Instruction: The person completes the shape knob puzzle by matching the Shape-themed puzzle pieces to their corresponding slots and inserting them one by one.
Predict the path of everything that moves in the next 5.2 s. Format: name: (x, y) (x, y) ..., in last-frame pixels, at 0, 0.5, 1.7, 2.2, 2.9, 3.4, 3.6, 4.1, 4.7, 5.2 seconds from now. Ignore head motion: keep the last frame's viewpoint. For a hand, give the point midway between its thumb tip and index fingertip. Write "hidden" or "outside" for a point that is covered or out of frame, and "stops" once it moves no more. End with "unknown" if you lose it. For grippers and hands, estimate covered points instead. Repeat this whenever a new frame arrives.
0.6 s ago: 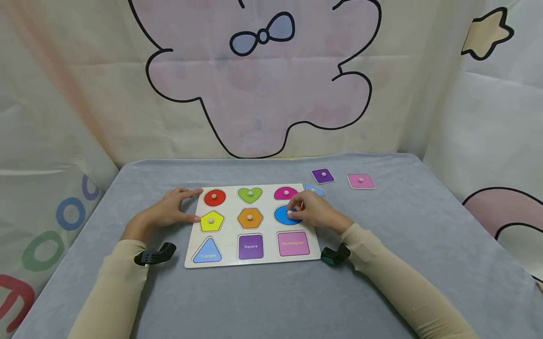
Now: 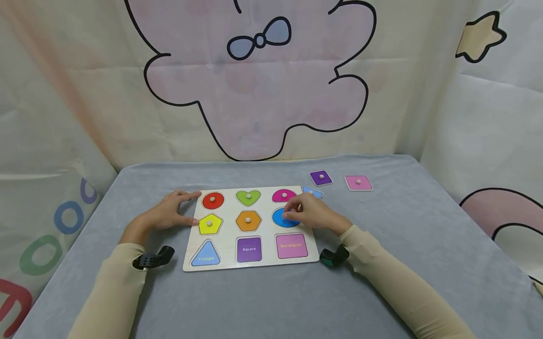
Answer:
light blue triangle puzzle piece: (312, 193) (312, 193) (309, 195) (311, 196) (314, 192) (313, 192) (313, 192) (305, 195) (294, 203) (282, 210)
right hand: (288, 217) (298, 202) (314, 196) (317, 197) (320, 192) (319, 193) (319, 193) (310, 196) (298, 204) (286, 210)

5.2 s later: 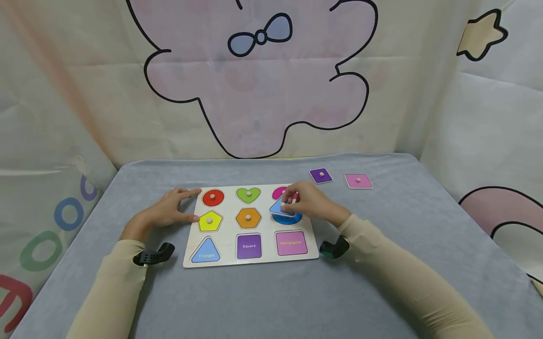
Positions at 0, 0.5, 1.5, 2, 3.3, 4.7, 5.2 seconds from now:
light blue triangle puzzle piece: (283, 207) (273, 213) (248, 230) (233, 240) (205, 251) stops
right hand: (286, 208) (277, 214) (251, 232) (235, 241) (207, 252) (213, 242) (227, 231)

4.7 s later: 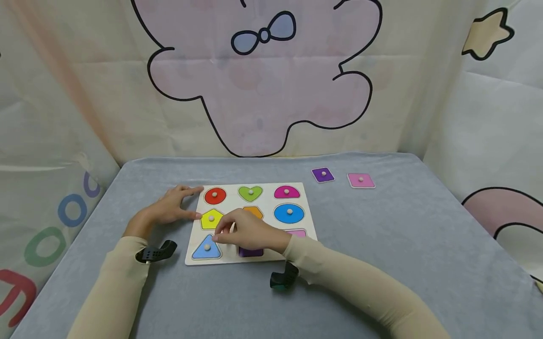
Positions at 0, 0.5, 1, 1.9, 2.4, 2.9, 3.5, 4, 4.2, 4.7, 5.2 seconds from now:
right hand: (216, 241) (230, 230) (250, 215) (290, 176) (313, 165) (325, 168) (327, 176) (330, 176) (332, 175) (328, 174) (320, 176)

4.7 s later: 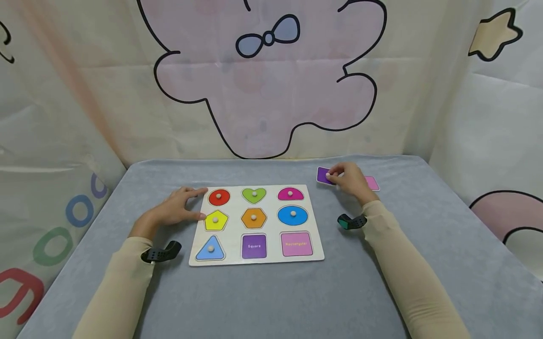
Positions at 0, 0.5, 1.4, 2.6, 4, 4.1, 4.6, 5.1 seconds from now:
purple square puzzle piece: (327, 176) (319, 179) (310, 183) (293, 193) (258, 237) (256, 240) (254, 247) (253, 246)
right hand: (332, 176) (324, 178) (315, 184) (299, 195) (263, 239) (261, 243) (257, 248) (256, 248)

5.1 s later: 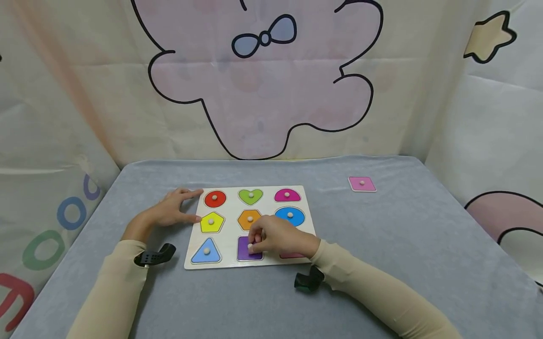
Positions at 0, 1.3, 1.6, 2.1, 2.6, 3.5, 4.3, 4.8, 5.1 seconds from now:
pink rectangle puzzle piece: (362, 184) (362, 184) (362, 184) (362, 184) (362, 184) (362, 184) (356, 183) (337, 185) (339, 187)
right hand: (253, 250) (295, 187) (311, 175) (332, 166) (345, 167) (367, 179) (362, 182) (343, 184) (344, 186)

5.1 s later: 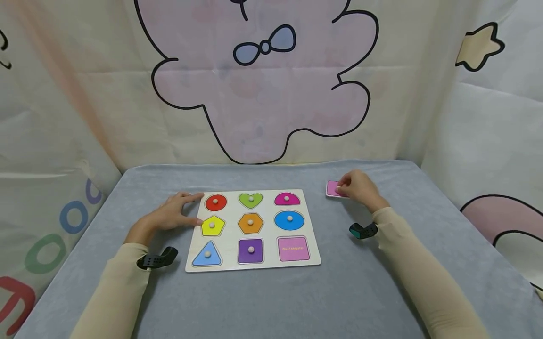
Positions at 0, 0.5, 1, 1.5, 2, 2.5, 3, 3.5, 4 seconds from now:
pink rectangle puzzle piece: (338, 189) (335, 196) (326, 202) (315, 210) (304, 226) (295, 242) (294, 247) stops
right hand: (343, 189) (340, 196) (331, 204) (319, 214) (307, 230) (298, 245) (296, 253) stops

